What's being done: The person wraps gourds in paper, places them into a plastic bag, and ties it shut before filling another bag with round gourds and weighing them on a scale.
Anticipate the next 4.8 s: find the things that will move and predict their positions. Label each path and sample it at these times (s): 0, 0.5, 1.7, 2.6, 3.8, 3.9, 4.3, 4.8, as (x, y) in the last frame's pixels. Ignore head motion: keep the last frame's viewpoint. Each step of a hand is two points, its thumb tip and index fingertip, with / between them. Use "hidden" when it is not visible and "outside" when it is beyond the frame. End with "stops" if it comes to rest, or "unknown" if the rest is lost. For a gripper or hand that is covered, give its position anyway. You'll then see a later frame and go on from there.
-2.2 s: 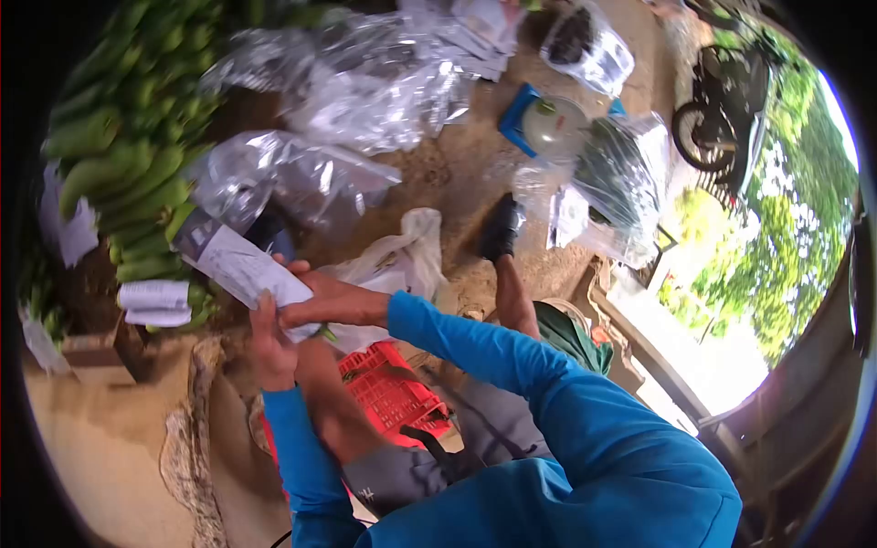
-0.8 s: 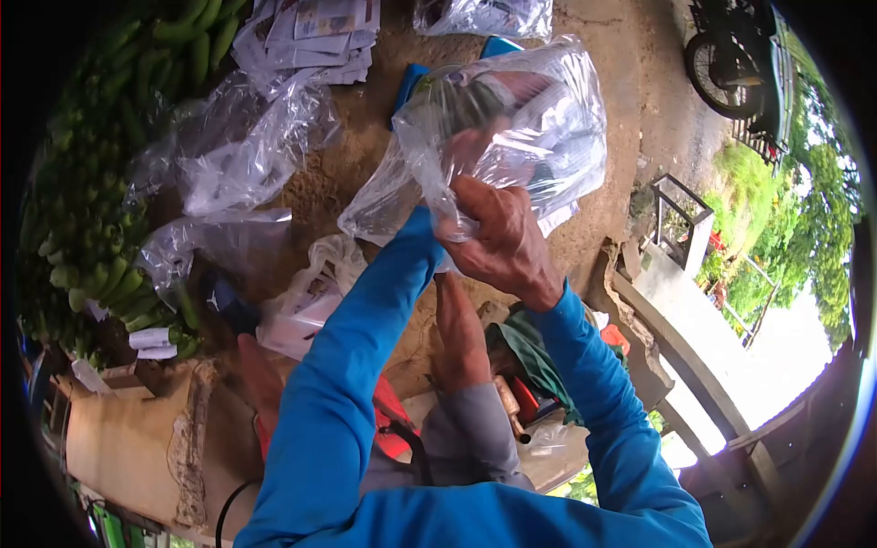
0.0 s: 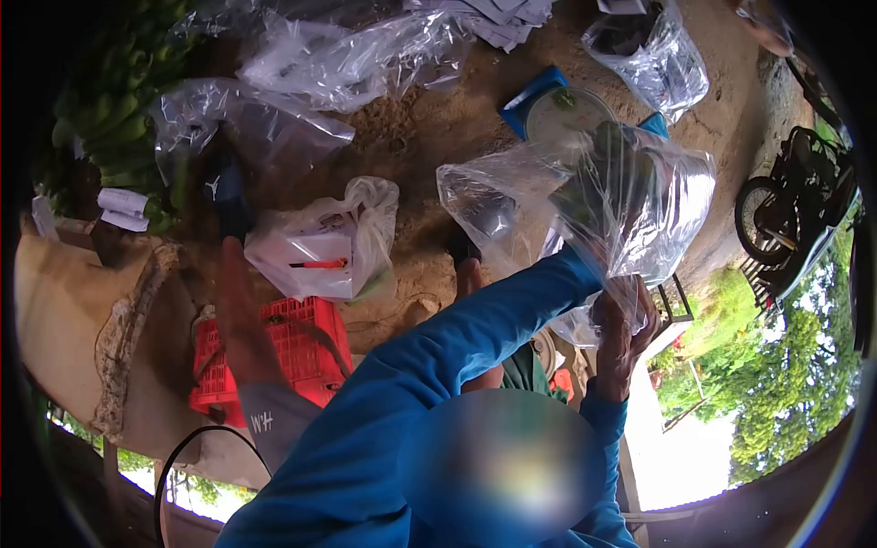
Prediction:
clear plastic bag of wrapped gourds: (617, 203) (604, 216) (604, 216) (629, 211) (670, 285) (682, 303) (592, 369) (513, 383)
left hand: (642, 234)/(645, 207) (374, 334)/(371, 318) (451, 186)/(444, 133) (544, 181)/(537, 188) (685, 335)/(671, 348) (698, 383)/(686, 388) (590, 450)/(589, 438) (489, 456)/(485, 465)
right hand: (601, 302)/(627, 275) (535, 351)/(549, 338) (531, 356)/(588, 344) (654, 302)/(655, 283) (732, 345)/(725, 344) (741, 360)/(732, 369) (658, 418)/(648, 404) (559, 436)/(542, 421)

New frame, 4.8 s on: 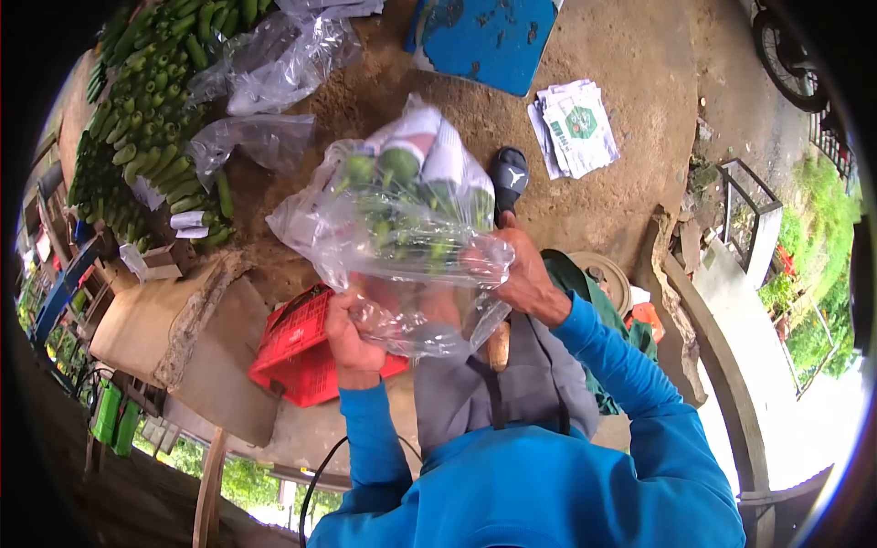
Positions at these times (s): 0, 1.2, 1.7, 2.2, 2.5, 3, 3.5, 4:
clear plastic bag of wrapped gourds: (401, 212) (434, 188) (429, 188) (412, 196) (411, 202) (413, 201) (409, 194) (416, 188)
left hand: (356, 287)/(356, 304) (424, 223)/(413, 231) (434, 229)/(431, 238) (418, 250)/(415, 241) (480, 278)/(481, 252) (464, 260)/(462, 251) (416, 234)/(423, 238) (413, 244)/(411, 231)
right hand: (463, 259)/(469, 265) (483, 205)/(480, 210) (451, 240)/(445, 232) (414, 250)/(417, 232) (409, 229)/(413, 231) (420, 216)/(405, 209) (429, 245)/(444, 229) (435, 236)/(454, 227)

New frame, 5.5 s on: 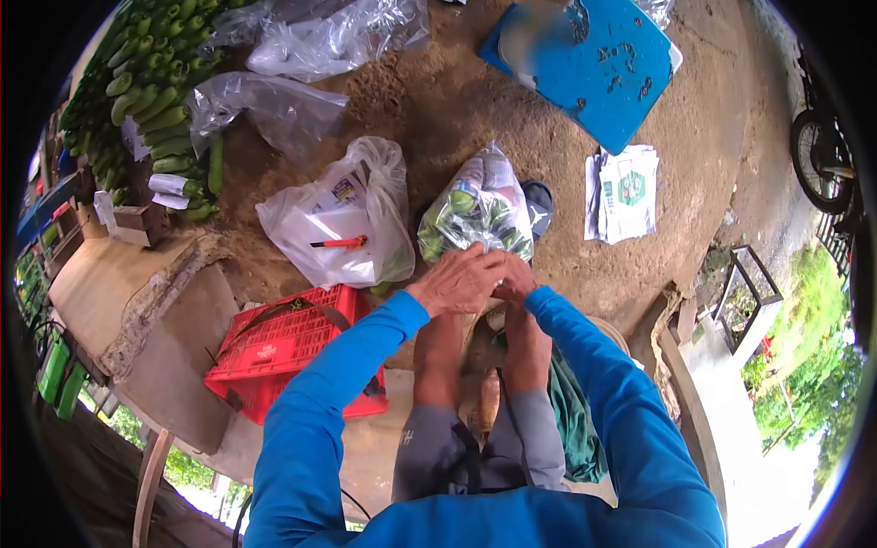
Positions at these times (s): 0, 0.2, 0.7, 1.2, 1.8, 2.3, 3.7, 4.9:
clear plastic bag of wrapped gourds: (478, 210) (479, 210) (471, 208) (460, 215) (446, 230) (442, 234) (450, 243) (463, 212)
left hand: (489, 282)/(498, 271) (469, 248)/(470, 241) (466, 241)/(453, 238) (459, 246)/(451, 240) (459, 303)/(458, 277) (459, 296)/(443, 266) (449, 322)/(454, 307) (449, 270)/(453, 278)
right hand: (483, 280)/(482, 261) (479, 276)/(487, 261) (469, 256)/(474, 239) (476, 272)/(471, 260) (471, 261)/(470, 270) (465, 233)/(474, 262) (505, 285)/(509, 277) (524, 246)/(525, 237)

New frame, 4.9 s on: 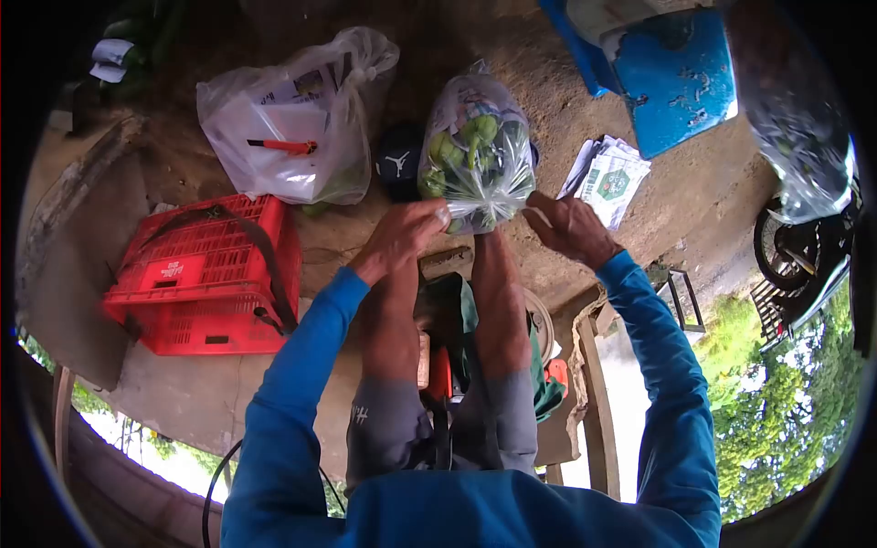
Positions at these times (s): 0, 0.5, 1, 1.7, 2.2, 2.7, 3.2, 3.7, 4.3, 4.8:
clear plastic bag of wrapped gourds: (477, 151) (486, 135) (472, 138) (452, 139) (456, 126) (462, 136) (468, 143) (472, 149) (462, 152) (438, 148)
left hand: (442, 216)/(439, 225) (542, 200)/(527, 196) (484, 215)/(489, 185) (470, 231)/(465, 218) (469, 177)/(462, 179) (457, 187)/(443, 201) (451, 211)/(444, 210) (481, 222)/(472, 225) (480, 253)/(469, 256) (331, 216)/(322, 212)
right hand: (531, 214)/(535, 204) (479, 226)/(481, 206) (508, 194)/(487, 200) (473, 222)/(465, 209) (480, 188)/(479, 164) (481, 198)/(477, 172) (485, 213)/(482, 218) (485, 208)/(485, 207) (484, 134)/(485, 150) (435, 201)/(453, 165)

